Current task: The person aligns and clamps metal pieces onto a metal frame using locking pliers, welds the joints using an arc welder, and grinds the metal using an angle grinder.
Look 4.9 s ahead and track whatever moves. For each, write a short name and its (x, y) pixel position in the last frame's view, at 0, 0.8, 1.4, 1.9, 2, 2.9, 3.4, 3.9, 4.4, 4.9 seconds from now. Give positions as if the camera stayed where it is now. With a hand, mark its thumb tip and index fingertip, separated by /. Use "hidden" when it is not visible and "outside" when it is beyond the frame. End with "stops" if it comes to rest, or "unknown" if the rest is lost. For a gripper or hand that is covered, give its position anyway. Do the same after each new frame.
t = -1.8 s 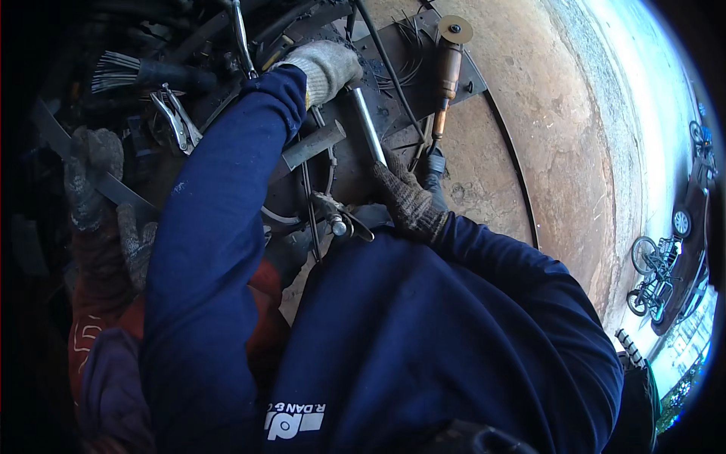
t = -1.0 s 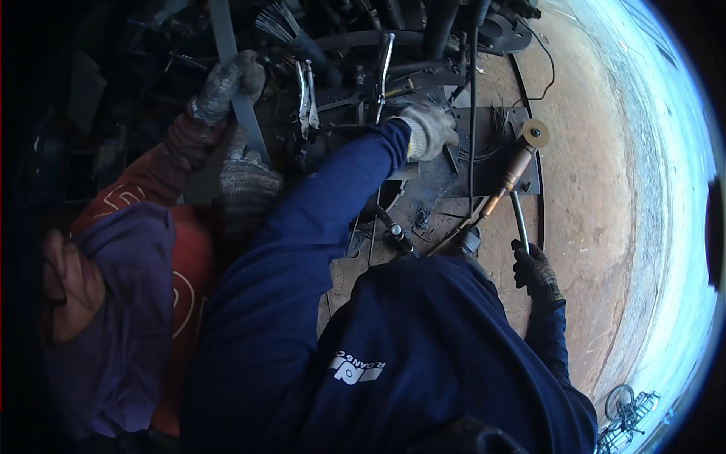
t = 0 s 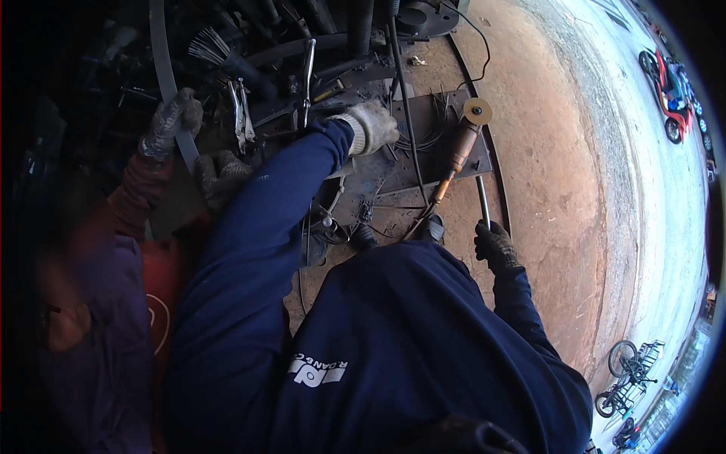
shiny steel pipe: (485, 213) (487, 185) (469, 142) (478, 126) (472, 122) (462, 142) (462, 145) (464, 150) (459, 151) (462, 157)
thin curved metal rod: (389, 146) (420, 69) (436, 91) (422, 128) (417, 127) (268, 161) (283, 169) (277, 174) stops
thin metal rod: hidden hidden hidden hidden hidden hidden hidden (308, 202) (305, 223) (301, 229)
left hand: (380, 138)/(382, 137) (424, 73)/(429, 69) (410, 68)/(429, 59) (382, 118)/(381, 111) (372, 130)/(370, 123) (279, 211)/(276, 210) (286, 205)/(279, 202) (285, 214)/(259, 203) (313, 246)/(311, 245) (306, 241)/(298, 241)
right hand: (479, 225)/(478, 226) (477, 203)/(469, 197) (450, 164)/(437, 149) (463, 169)/(457, 145) (458, 160)/(451, 137) (451, 166)/(451, 158) (454, 172)/(455, 169) (455, 177)/(457, 173) (452, 177)/(452, 172) (454, 182)/(456, 178)

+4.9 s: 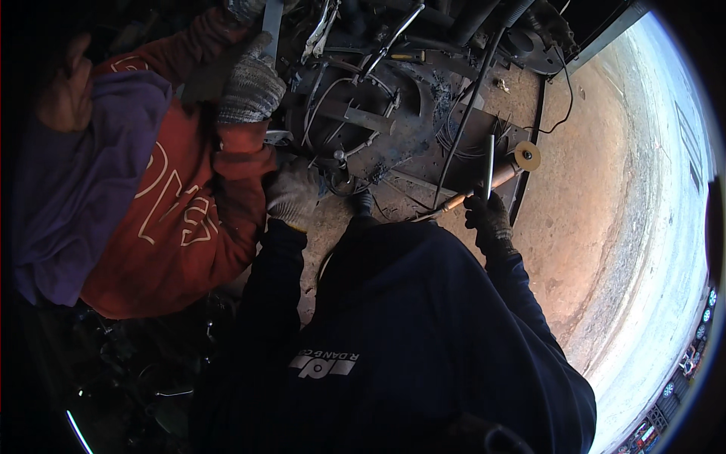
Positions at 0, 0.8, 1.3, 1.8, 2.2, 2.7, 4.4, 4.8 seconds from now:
shiny steel pipe: (489, 182) (480, 182) (484, 156) (518, 174) (531, 140) (497, 115) stops
thin metal rod: (314, 159) (320, 224) (405, 115) (454, 128) (471, 117) (454, 113) (461, 120) (462, 119)
left hand: (312, 171)/(305, 167) (308, 268)/(308, 267) (425, 202)/(424, 200) (480, 181)/(484, 179) (469, 190)/(465, 178) (470, 185)/(473, 171) (451, 108)/(454, 94) (449, 109)/(453, 96)
right hand: (469, 198)/(472, 196) (460, 195)/(464, 200) (463, 172)/(446, 160) (485, 190)/(477, 186) (504, 144)/(502, 142) (476, 121)/(472, 123) stops

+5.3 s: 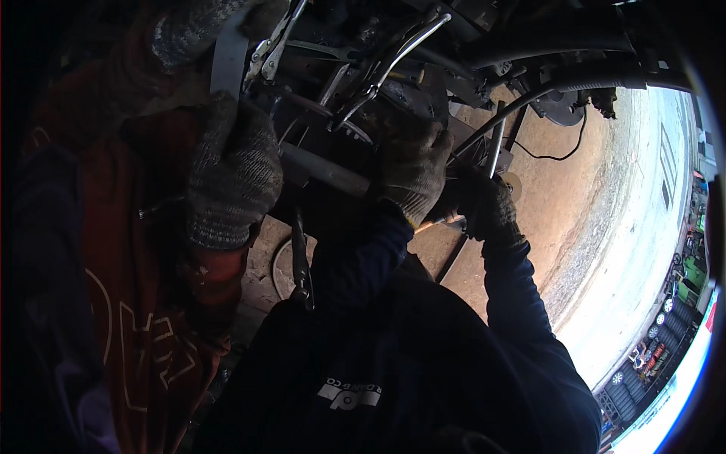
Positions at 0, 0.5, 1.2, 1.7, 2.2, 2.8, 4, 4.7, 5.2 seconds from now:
shiny steel pipe: (493, 159) (498, 160) (494, 162) (493, 163) (491, 165) (509, 210) hidden (473, 183) (464, 185)
thin metal rod: hidden hidden (456, 158) (455, 158) (453, 159) (452, 157) (451, 148) (427, 127) (426, 130)
left hand: (441, 152)/(446, 136) (440, 153)/(442, 136) (437, 151)/(446, 137) (442, 154)/(447, 138) (438, 155)/(442, 141) (438, 151)/(442, 139) (510, 177)/(520, 154) (395, 112)/(418, 106) (395, 114)/(419, 112)
right hand: (461, 187)/(459, 169) (464, 189)/(461, 167) (462, 189)/(460, 165) (461, 189)/(457, 171) (457, 194)/(458, 170) (505, 219)/(497, 218) (477, 208)/(475, 203) (470, 207)/(472, 201) (465, 211)/(461, 209)

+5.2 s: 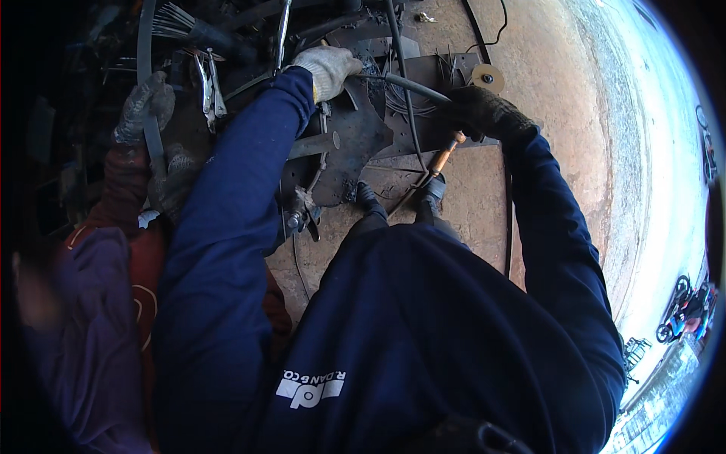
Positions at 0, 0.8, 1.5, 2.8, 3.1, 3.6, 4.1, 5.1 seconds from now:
shiny steel pipe: (429, 92) (408, 132) (414, 114) (398, 130) (399, 127) (398, 139) (384, 147) (385, 148)
thin metal rod: (370, 76) (365, 91) (368, 87) hidden hidden (367, 96) (365, 101) hidden
left hand: (336, 81)/(356, 68) (337, 78)/(350, 80) (343, 85)/(362, 83) (348, 89)/(362, 90) (347, 92)/(360, 93) stops
right hand: (444, 111)/(445, 114) (412, 151)/(415, 154) (422, 141)/(418, 136) (401, 147)/(399, 152) (403, 146)/(400, 149) (397, 157)/(401, 163) (376, 164)/(377, 173) (379, 163)/(375, 170)

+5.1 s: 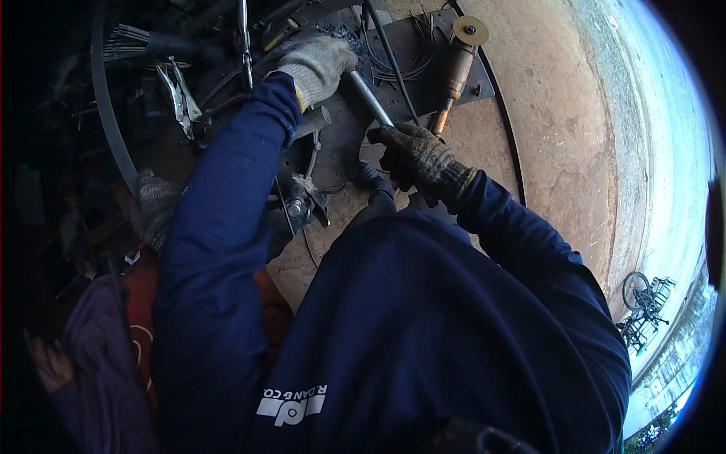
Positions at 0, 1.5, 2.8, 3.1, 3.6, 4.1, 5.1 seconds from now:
shiny steel pipe: (381, 116) (373, 120) (370, 124) (372, 127) (367, 127) (365, 129) (386, 125)
right hand: (378, 132)/(375, 141) (370, 136)/(366, 142) (359, 144)/(359, 139) (359, 146)/(357, 144) (354, 147)/(354, 147) (352, 148)/(357, 146) (381, 149)/(379, 147)

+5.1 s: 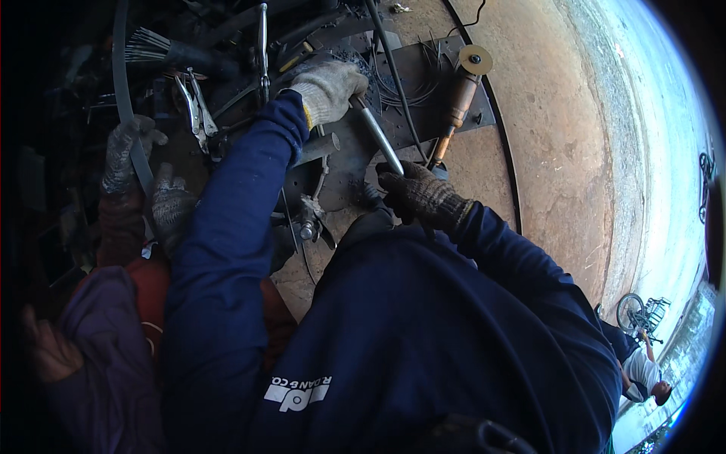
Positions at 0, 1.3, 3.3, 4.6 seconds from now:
shiny steel pipe: (388, 152) (490, 124) (454, 103) (459, 116)
thin metal rod: (358, 100) (362, 43) (266, 160) (284, 194)
left hand: (339, 96)/(352, 92) (364, 13)/(372, 7) (264, 198)/(258, 184) (306, 242)/(296, 240)
right hand: (382, 176)/(380, 172) (482, 133)/(472, 130) (442, 121)/(439, 113) (450, 130)/(448, 130)

